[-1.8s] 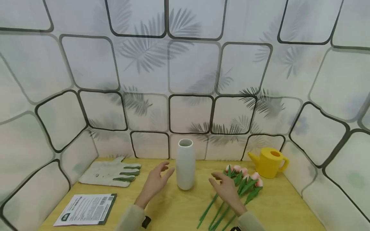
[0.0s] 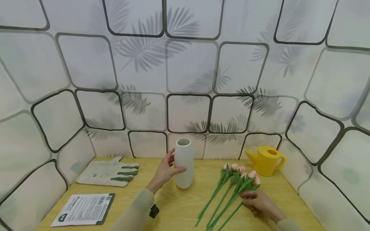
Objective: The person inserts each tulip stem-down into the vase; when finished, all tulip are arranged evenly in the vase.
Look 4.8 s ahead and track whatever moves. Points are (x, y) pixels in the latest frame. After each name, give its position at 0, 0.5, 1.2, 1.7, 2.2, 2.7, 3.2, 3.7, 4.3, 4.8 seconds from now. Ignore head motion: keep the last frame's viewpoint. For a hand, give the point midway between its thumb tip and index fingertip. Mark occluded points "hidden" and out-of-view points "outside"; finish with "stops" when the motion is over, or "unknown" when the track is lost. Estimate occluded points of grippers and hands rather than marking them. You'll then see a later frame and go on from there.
pink tulip with green stem: (242, 203) (244, 204) (243, 202) (243, 201) (244, 196) (245, 192) (241, 185) (230, 171) (225, 163) (223, 153)
right hand: (240, 199) (240, 200) (242, 195) (244, 197) (246, 189) (244, 186) (240, 180) (228, 169) (223, 161) (222, 150)

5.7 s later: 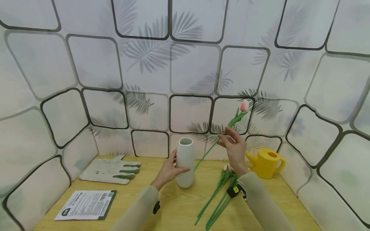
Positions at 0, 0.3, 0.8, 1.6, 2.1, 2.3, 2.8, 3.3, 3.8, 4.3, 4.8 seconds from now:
pink tulip with green stem: (223, 135) (224, 126) (223, 120) (223, 113) (211, 122) (205, 127) (196, 133) (193, 133) (192, 133) (191, 133) (186, 140)
right hand: (222, 131) (222, 124) (221, 120) (221, 112) (210, 122) (203, 128) (195, 133) (191, 135) stops

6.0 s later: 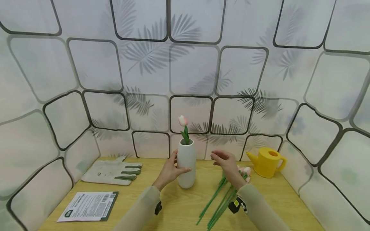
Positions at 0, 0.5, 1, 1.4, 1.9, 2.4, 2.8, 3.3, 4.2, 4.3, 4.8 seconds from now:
pink tulip with green stem: (231, 196) (231, 196) (231, 196) (231, 196) (232, 194) (235, 193) (238, 187) (234, 181) (230, 172) (229, 171) (227, 166)
right hand: (211, 153) (222, 168) (232, 178) (234, 189) (232, 190) (234, 187) (237, 182) (235, 177) (231, 168) (231, 167) (229, 161)

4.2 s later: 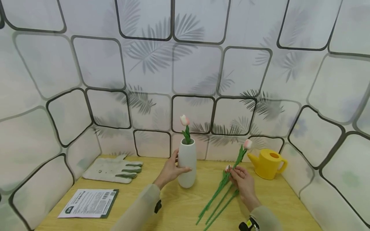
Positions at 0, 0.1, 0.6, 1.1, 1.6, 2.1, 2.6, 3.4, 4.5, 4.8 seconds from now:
pink tulip with green stem: (231, 173) (230, 172) (228, 166) (227, 159) (224, 149) (223, 142) (222, 137) (225, 123) (209, 124) (204, 124)
right hand: (232, 169) (232, 168) (230, 161) (229, 154) (227, 145) (225, 138) (226, 132) (227, 120) (210, 120) (205, 122)

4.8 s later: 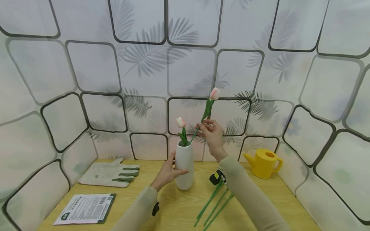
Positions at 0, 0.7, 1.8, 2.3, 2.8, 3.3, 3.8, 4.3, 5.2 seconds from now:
pink tulip with green stem: (200, 126) (192, 132) (188, 141) stops
right hand: (201, 123) (191, 134) (192, 139) (196, 146) (210, 154) (220, 161) (224, 171) (226, 187) (227, 198)

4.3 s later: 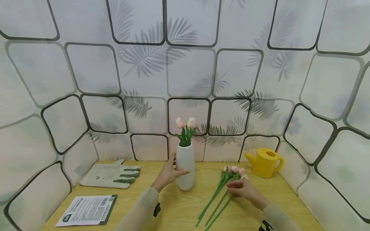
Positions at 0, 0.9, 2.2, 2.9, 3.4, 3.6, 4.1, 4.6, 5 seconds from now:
pink tulip with green stem: (230, 200) (230, 199) (237, 192) (233, 179) (229, 173) (229, 170) (229, 160) (228, 152) (227, 147)
right hand: (227, 187) (228, 198) (236, 186) (231, 175) (229, 167) (230, 164) (231, 156) (230, 147) (229, 143)

